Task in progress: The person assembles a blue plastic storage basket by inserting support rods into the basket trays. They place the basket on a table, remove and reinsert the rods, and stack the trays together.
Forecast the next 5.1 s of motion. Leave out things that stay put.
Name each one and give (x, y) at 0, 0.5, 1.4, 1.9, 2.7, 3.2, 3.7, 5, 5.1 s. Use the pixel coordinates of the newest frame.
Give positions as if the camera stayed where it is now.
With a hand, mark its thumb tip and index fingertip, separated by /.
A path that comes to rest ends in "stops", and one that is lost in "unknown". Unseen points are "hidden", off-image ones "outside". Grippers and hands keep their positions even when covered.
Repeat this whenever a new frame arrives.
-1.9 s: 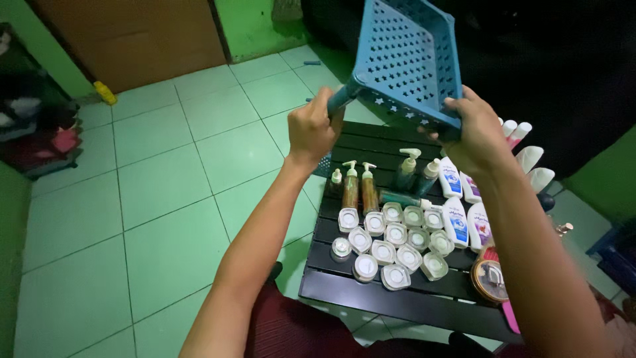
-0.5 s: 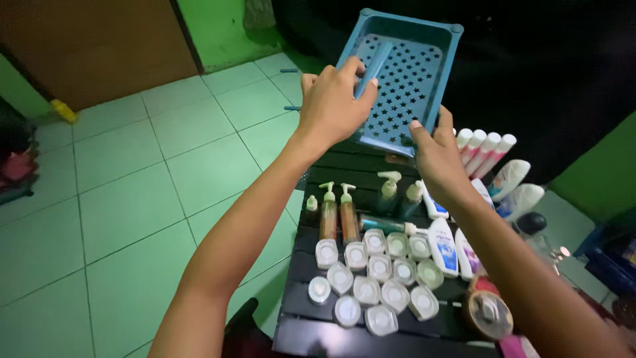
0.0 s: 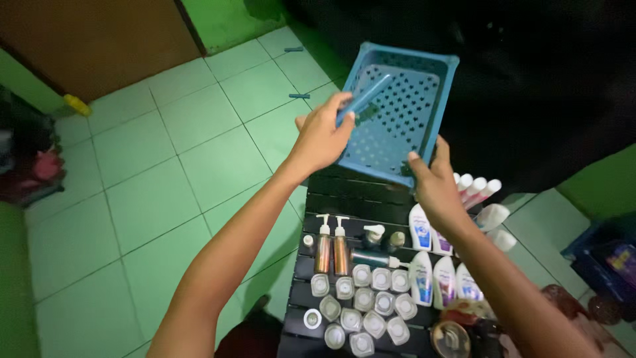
blue perforated plastic tray: (396, 114) (356, 66) (348, 76) (372, 71) (353, 34) (362, 27) (377, 87) (419, 159) (405, 170)
blue two-tier plastic rack: (314, 158) (314, 158) (314, 158) (314, 158) (314, 158) (314, 158) (314, 158) (328, 88) (320, 84)
blue plastic support rod: (364, 98) (324, 76) (323, 106) (332, 93) (319, 52) (335, 44) (356, 103) (405, 159) (393, 168)
blue plastic support rod: hidden hidden hidden (341, 120) (341, 120) hidden hidden (374, 62) (367, 60)
left hand: (352, 116)/(350, 97) (311, 81)/(299, 46) (160, 65)/(167, 59) (126, 52)/(138, 47) outside outside (306, 89)/(303, 106) (302, 81)/(307, 82) (291, 76)/(297, 76)
right hand: (413, 154)/(423, 133) (367, 107)/(398, 85) (356, 123)/(391, 103) (326, 109)/(377, 102) (299, 55)/(345, 56) (320, 38)/(355, 46) (345, 98)/(369, 109) (397, 166)/(410, 170) (386, 177)/(398, 180)

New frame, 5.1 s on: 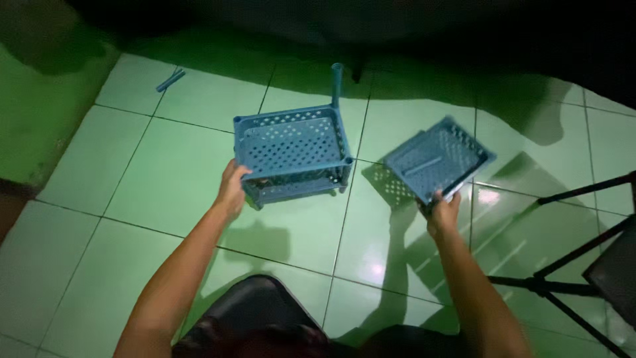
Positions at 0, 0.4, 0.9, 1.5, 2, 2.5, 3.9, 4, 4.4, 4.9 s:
blue perforated plastic tray: (439, 161) (421, 186) stops
blue two-tier plastic rack: (292, 152) (253, 167) (237, 160) (271, 156) (306, 171) (321, 152) stops
blue plastic support rod: (422, 166) (401, 184) (424, 212) (424, 212) (424, 212) (424, 212) (424, 212) (428, 206) (419, 197) (408, 137)
blue plastic support rod: (234, 143) (234, 143) (234, 143) (234, 143) (234, 143) (234, 143) (302, 152) (312, 152) stops
blue plastic support rod: (336, 86) (287, 104) (260, 91) (289, 87) (336, 115) (353, 94) stops
small round blue lid: hidden (338, 166) (338, 166) (338, 197) hidden hidden hidden hidden hidden hidden
left hand: (249, 172)/(251, 160) (208, 192)/(212, 176) (195, 192)/(200, 177) (239, 180)/(240, 174) (274, 196)/(274, 186) (262, 169)/(266, 173) (295, 167)/(288, 149) (296, 176)/(290, 155) (295, 181)/(290, 168) (301, 181)/(297, 170)
right hand: (437, 189)/(449, 182) (415, 207)/(430, 203) (326, 175)/(327, 152) (330, 209)/(333, 187) (320, 204)/(331, 186) (332, 196)/(335, 179) (405, 211)/(415, 210) (412, 210)/(428, 212) (407, 201)/(415, 199) (405, 157)/(412, 145)

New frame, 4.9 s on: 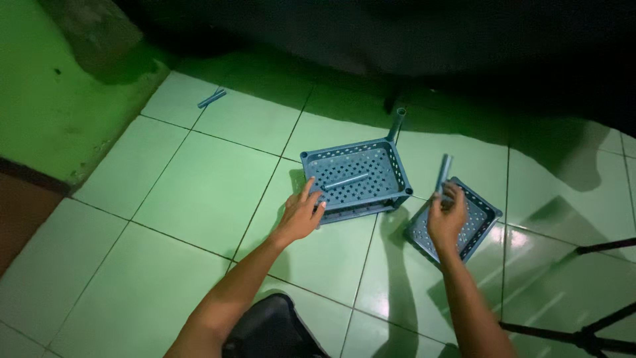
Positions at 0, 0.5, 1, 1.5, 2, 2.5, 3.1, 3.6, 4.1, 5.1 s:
blue plastic support rod: (443, 175) (370, 172) (357, 177) stops
blue plastic support rod: (212, 98) (212, 98) (212, 98) (212, 98) (212, 98) (205, 105) (212, 129) (275, 132) (305, 162) (305, 162)
left hand: (324, 205)/(321, 194) (326, 207)/(322, 195) (281, 193)/(269, 181) (239, 197)/(194, 187) (244, 210)/(201, 204) (247, 209)/(207, 203) (232, 201)/(189, 193) (235, 189)/(205, 176) (301, 172)/(287, 160) (299, 186)/(289, 169)
right hand: (438, 195)/(447, 184) (380, 194)/(385, 182) (349, 183)/(350, 175) (270, 165)/(273, 146) (254, 145)/(248, 129) (232, 127)/(232, 117) (242, 162)/(252, 165) (326, 165)/(331, 152) (377, 118)/(388, 119) (380, 130)/(395, 135)

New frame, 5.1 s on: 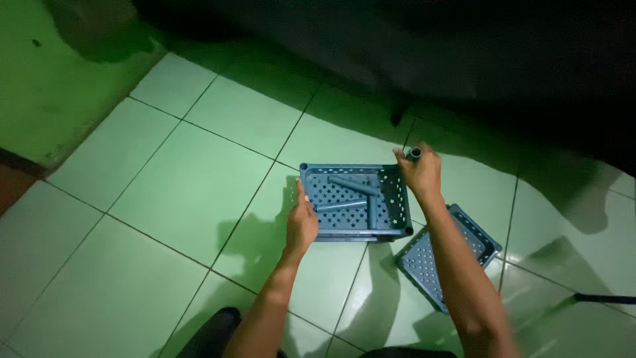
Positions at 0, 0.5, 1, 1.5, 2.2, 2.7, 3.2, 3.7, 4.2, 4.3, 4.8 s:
blue perforated plastic tray: (442, 259) (442, 259) (453, 262) (455, 271) (469, 246) (503, 245) outside hidden hidden hidden hidden
blue two-tier plastic rack: (355, 202) (352, 206) (357, 208) (358, 212) (347, 201) (315, 196) (354, 231) outside outside outside outside
blue plastic support rod: (372, 208) (372, 208) (372, 208) (380, 212) (370, 204) (346, 195) (425, 245) outside outside hidden hidden
blue plastic support rod: (341, 206) (341, 206) (341, 206) (348, 217) (338, 211) (297, 210) (336, 295) hidden hidden hidden hidden
blue plastic support rod: (353, 185) (353, 185) (353, 185) (356, 209) (346, 194) (299, 181) hidden hidden hidden hidden hidden
blue plastic support rod: (413, 156) (385, 187) (394, 202) (395, 206) (385, 196) (366, 183) (444, 204) outside outside outside outside
left hand: (308, 198)/(297, 180) (306, 204)/(294, 185) (300, 206)/(294, 192) (325, 255)/(319, 244) (306, 239)/(307, 238) (269, 257)/(269, 242) (281, 325)/(287, 327) outside outside outside outside
right hand: (396, 149)/(410, 155) (375, 185)/(397, 183) (460, 273)/(470, 282) (456, 321)/(464, 316) (473, 273)/(477, 282) (505, 296)/(496, 294) outside unknown

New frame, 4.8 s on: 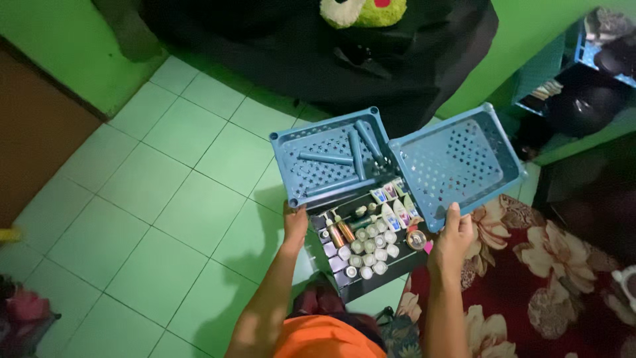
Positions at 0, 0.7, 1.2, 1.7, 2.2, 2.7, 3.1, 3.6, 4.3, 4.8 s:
blue perforated plastic tray: (457, 165) (463, 139) (402, 165) (386, 167) (380, 172) (382, 171) (377, 171) (376, 172) (395, 175) (383, 162)
blue two-tier plastic rack: (332, 158) (339, 162) (317, 200) (312, 196) (311, 199) (311, 197) (312, 198) (371, 206) (385, 211) (384, 204)
blue plastic support rod: (357, 155) (369, 158) hidden hidden hidden hidden hidden hidden hidden hidden
blue plastic support rod: (331, 186) (347, 192) hidden hidden hidden hidden hidden hidden hidden hidden
blue plastic support rod: (325, 158) (338, 175) hidden hidden hidden hidden hidden hidden hidden hidden
left hand: (304, 202)/(302, 197) (318, 210)/(313, 207) (343, 221)/(336, 218) (337, 222)/(332, 217) (335, 223)/(325, 217) (332, 219)/(327, 218) (332, 217)/(326, 213) (329, 218)/(324, 214) (344, 218)/(341, 211) (338, 222)/(333, 217)
right hand: (457, 204)/(447, 206) (459, 188)/(455, 192) (398, 203)/(394, 211) (371, 210)/(374, 217) (360, 213)/(359, 223) (359, 213)/(373, 215) (358, 214)/(393, 206) (452, 185)/(438, 186) (442, 127)/(434, 131) (463, 156)/(434, 158)

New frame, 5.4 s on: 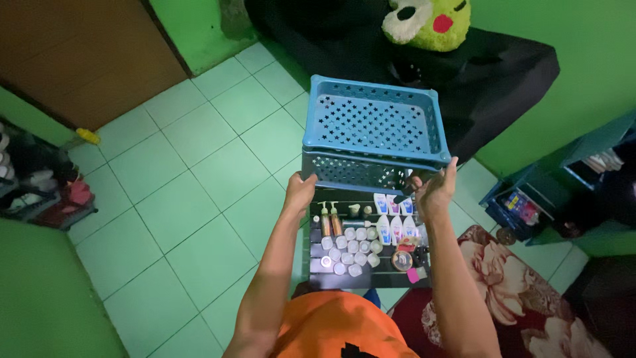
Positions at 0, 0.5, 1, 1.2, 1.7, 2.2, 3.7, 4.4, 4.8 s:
blue perforated plastic tray: (375, 122) (367, 122) (364, 123) (364, 123) (355, 143) (337, 170) (349, 179) (321, 197) (290, 201)
blue two-tier plastic rack: (360, 173) (361, 173) (347, 176) (348, 170) (341, 171) (334, 202) (342, 213) (320, 228) (292, 230)
small round blue lid: hidden hidden hidden hidden hidden (351, 199) (361, 219) (342, 230) (314, 235)
left hand: (315, 175)/(315, 175) (311, 178)/(312, 176) (316, 180)/(314, 173) (316, 175)/(313, 169) (314, 180)/(313, 180) (303, 215)/(305, 214) (341, 235)/(334, 218) (318, 235)/(312, 223) (316, 241)/(300, 230)
right hand: (458, 160)/(428, 153) (459, 143)/(440, 130) (391, 157)/(391, 149) (392, 152)/(394, 147) (375, 162)/(387, 163) (387, 226)/(391, 221) (375, 235)/(378, 222) (361, 244)/(362, 234) (333, 239)/(332, 230)

